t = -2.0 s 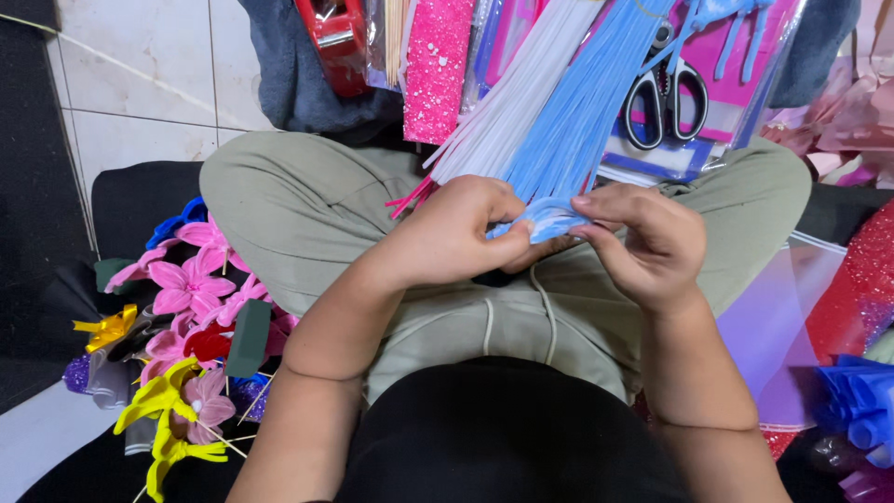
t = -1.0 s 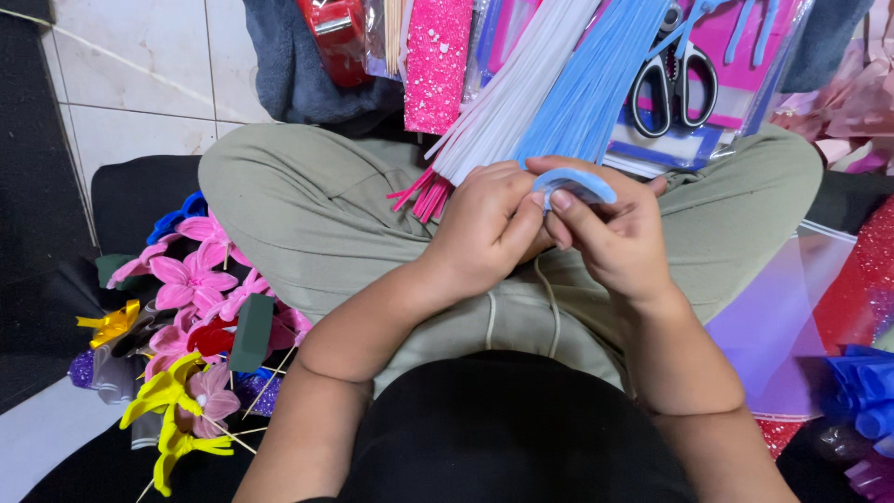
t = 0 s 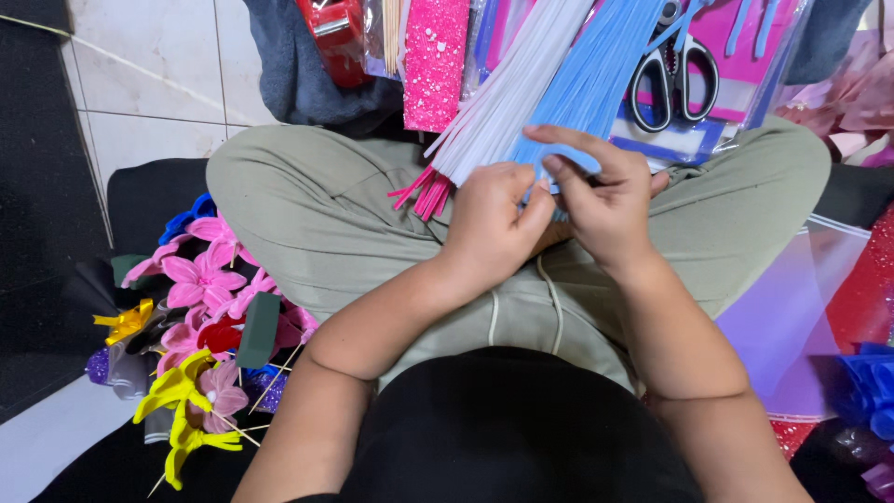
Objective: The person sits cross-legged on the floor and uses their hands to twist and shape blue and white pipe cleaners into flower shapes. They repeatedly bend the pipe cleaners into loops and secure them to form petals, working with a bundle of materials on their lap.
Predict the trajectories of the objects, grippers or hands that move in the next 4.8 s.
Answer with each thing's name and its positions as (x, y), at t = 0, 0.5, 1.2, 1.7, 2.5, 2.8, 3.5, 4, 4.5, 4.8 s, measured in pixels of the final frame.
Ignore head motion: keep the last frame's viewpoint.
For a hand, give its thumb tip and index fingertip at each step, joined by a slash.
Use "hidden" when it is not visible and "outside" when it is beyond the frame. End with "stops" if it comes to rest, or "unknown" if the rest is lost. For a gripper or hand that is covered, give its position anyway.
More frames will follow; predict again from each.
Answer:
light blue pipe cleaner petal: (566, 158) (567, 164) (554, 133) (675, 44) hidden hidden hidden hidden hidden hidden
bunch of light blue pipe cleaner petals: (733, 7) (733, 7) (733, 7) (733, 7) outside outside outside hidden hidden hidden
left hand: (542, 180)/(518, 212) (542, 180)/(521, 212) (564, 142)/(570, 165) (548, 170)/(568, 152) (397, 300)/(397, 276) (396, 297)/(397, 272) (394, 289)/(396, 269) (425, 214)/(423, 198) (518, 111)/(497, 104) (515, 111)/(500, 113)
right hand: (540, 160)/(530, 135) (535, 150)/(524, 133) (540, 191)/(544, 193) (679, 87)/(672, 103) outside outside outside (611, 134)/(614, 130) (524, 147)/(517, 126) (527, 150)/(520, 126)

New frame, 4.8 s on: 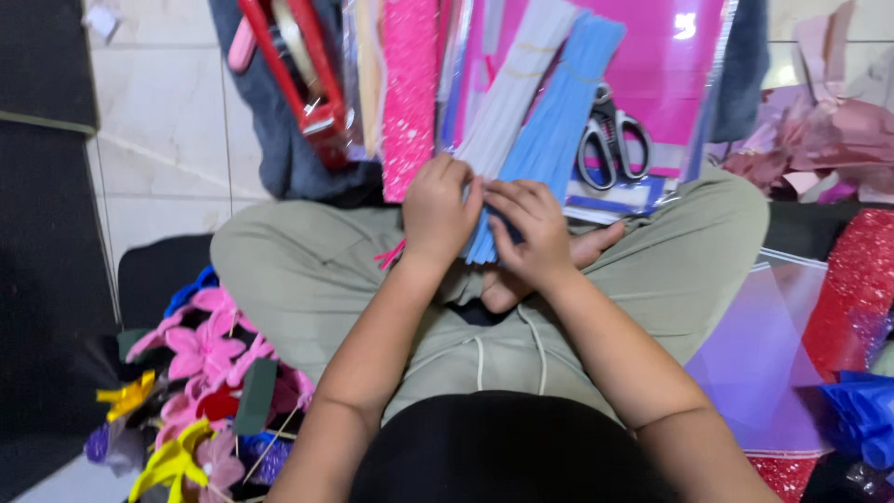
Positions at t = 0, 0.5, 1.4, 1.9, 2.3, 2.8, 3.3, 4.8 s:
white pipe cleaner: hidden hidden (379, 212) (463, 97) (432, 80) (594, 107) (544, 106) (539, 215)
light blue pipe cleaner: hidden hidden hidden hidden hidden (569, 157) (568, 231) (550, 218)
left hand: (480, 181)/(467, 183) (485, 190)/(471, 188) (370, 276)/(370, 260) (458, 170)/(459, 173) (421, 148)/(421, 148) (529, 186)/(540, 198) (515, 182)/(535, 197) (497, 261)/(520, 267)
right hand: (489, 215)/(482, 195) (501, 204)/(490, 190) (505, 202)/(490, 189) (551, 185)/(562, 186) (544, 188)/(551, 197) (561, 192)/(563, 199) (555, 278)/(555, 279) (541, 208)/(534, 207)

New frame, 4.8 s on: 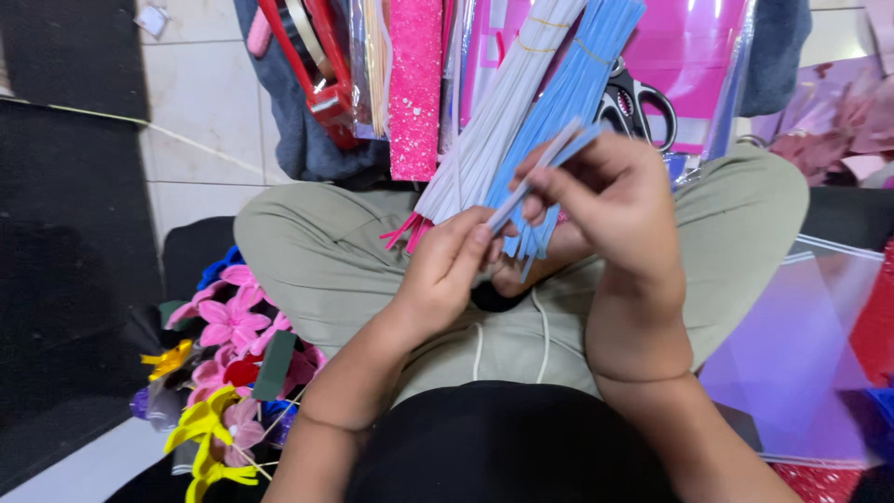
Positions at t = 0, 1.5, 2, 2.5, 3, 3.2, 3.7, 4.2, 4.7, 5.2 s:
white pipe cleaner: (531, 179) (499, 191) (389, 203) (395, 266) (367, 367) (370, 390) (365, 418) (379, 414) (381, 417) (387, 415)
light blue pipe cleaner: (542, 182) (587, 177) (534, 215) (406, 273) (367, 369) (367, 387) (365, 422) (377, 416) (383, 421) (388, 419)
left hand: (486, 226)/(514, 236) (572, 182)/(552, 215) (528, 222)/(499, 240) (505, 313)/(494, 321) (473, 441)/(470, 410) (470, 456)/(466, 434) (470, 473)/(465, 456) (478, 474)/(473, 455) (481, 482)/(479, 454) (484, 479)/(484, 459)
right hand: (529, 169)/(524, 170) (601, 168)/(620, 163) (542, 213)/(543, 208) (530, 312)/(537, 313) (497, 401)/(498, 393) (496, 433)/(494, 426) (490, 462)/(488, 455) (504, 453)/(507, 429) (506, 450)/(505, 430) (511, 460)/(511, 449)

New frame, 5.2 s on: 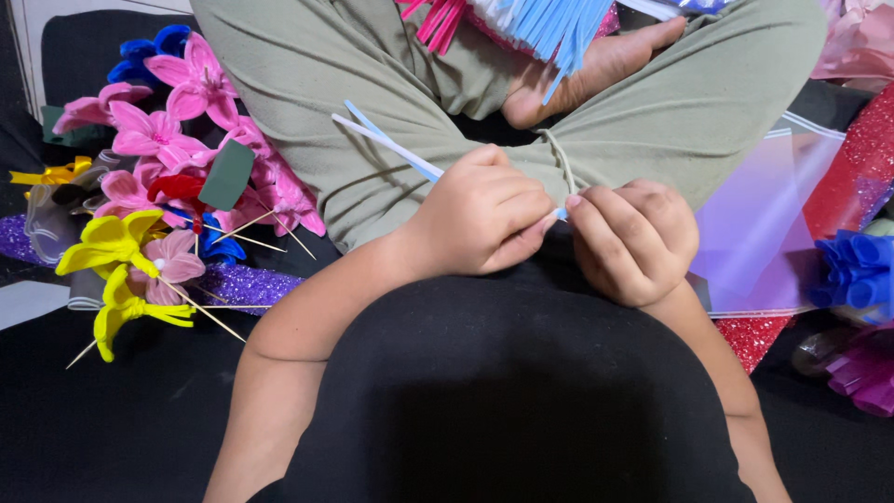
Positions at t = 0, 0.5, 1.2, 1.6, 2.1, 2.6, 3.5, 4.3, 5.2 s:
white pipe cleaner: (422, 163) (427, 134) (640, 127) (588, 148) (579, 169) (590, 144) (594, 119) (595, 118) (573, 117)
light blue pipe cleaner: (423, 169) (430, 137) (640, 127) (577, 161) (598, 150) (587, 138) (600, 119) (587, 107) (576, 120)
left hand: (547, 222)/(532, 223) (578, 191)/(573, 174) (590, 147)/(630, 115) (578, 132)/(603, 122) (582, 138)/(606, 135) (595, 149)/(618, 119) (575, 117)/(583, 102) (590, 122)/(594, 105) (583, 117)/(576, 117)
right hand: (571, 213)/(569, 206) (605, 187)/(598, 186) (617, 146)/(618, 153) (610, 160)/(600, 148) (628, 152)/(607, 146) (618, 153)/(609, 144) (652, 138)/(663, 134) (619, 154)/(593, 138) (630, 142)/(625, 140)

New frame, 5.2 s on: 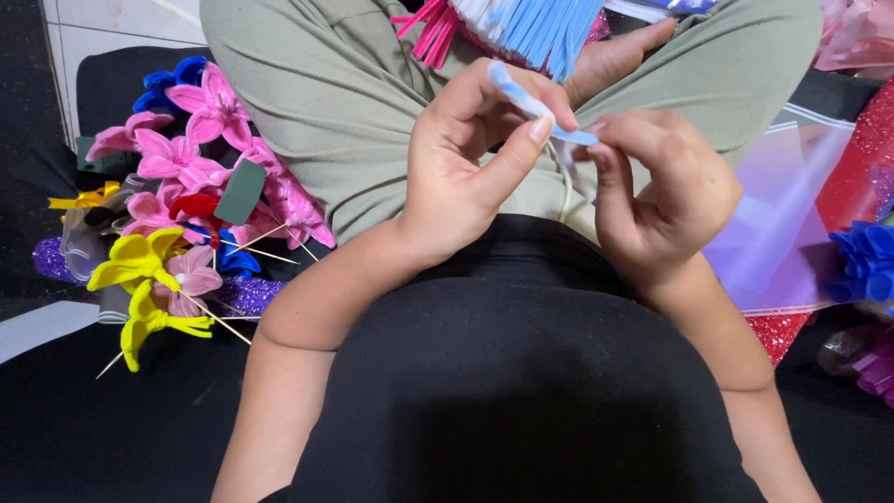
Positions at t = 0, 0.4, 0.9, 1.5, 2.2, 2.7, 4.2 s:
light blue pipe cleaner: (548, 123) (540, 101) (545, 131) (550, 123) (543, 123) (558, 128) (542, 112)
left hand: (550, 119)/(544, 120) (548, 119)/(505, 105) (553, 120)/(552, 113) (541, 114)/(553, 111) (539, 116)/(544, 111) (539, 108)/(537, 98) (560, 130)/(555, 116)
right hand: (603, 141)/(600, 140) (596, 179)/(587, 129) (591, 141)/(578, 134) (613, 151)/(590, 144) (588, 170)/(561, 173) (600, 155)/(593, 141) (585, 155)/(579, 145)

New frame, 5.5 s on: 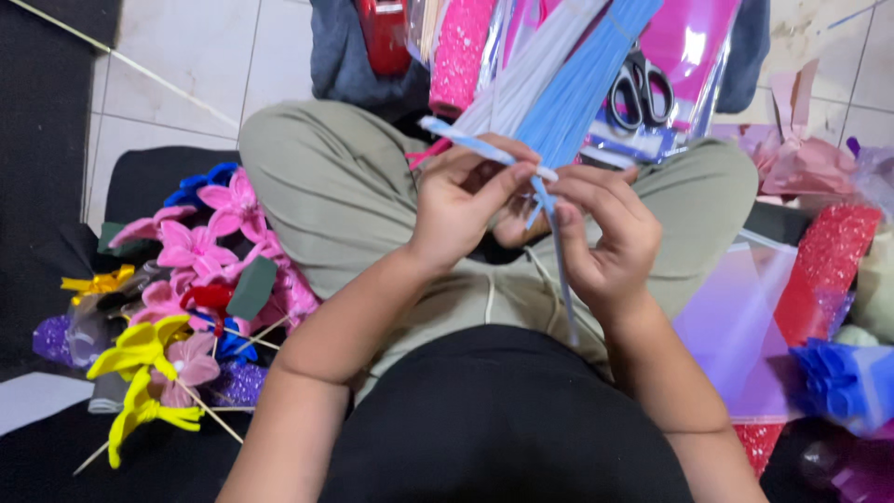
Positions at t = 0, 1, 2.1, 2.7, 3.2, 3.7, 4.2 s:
white pipe cleaner: (503, 158) (494, 78) (499, 89) (483, 67) (471, 59) (491, 53) (491, 78)
light blue pipe cleaner: (531, 179) (499, 83) (485, 74) (483, 67) (481, 68) (494, 61) (479, 65)
left hand: (538, 171)/(538, 162) (511, 91)/(510, 85) (503, 84)/(508, 85) (501, 82)/(505, 80) (493, 82)/(494, 80) (511, 96)/(510, 90) (503, 100)/(501, 93)
right hand: (565, 201)/(548, 188) (532, 96)/(528, 94) (533, 102)/(524, 101) (523, 102)/(516, 108) (496, 110)/(513, 94) (517, 106)/(513, 103) (515, 97)/(518, 95)

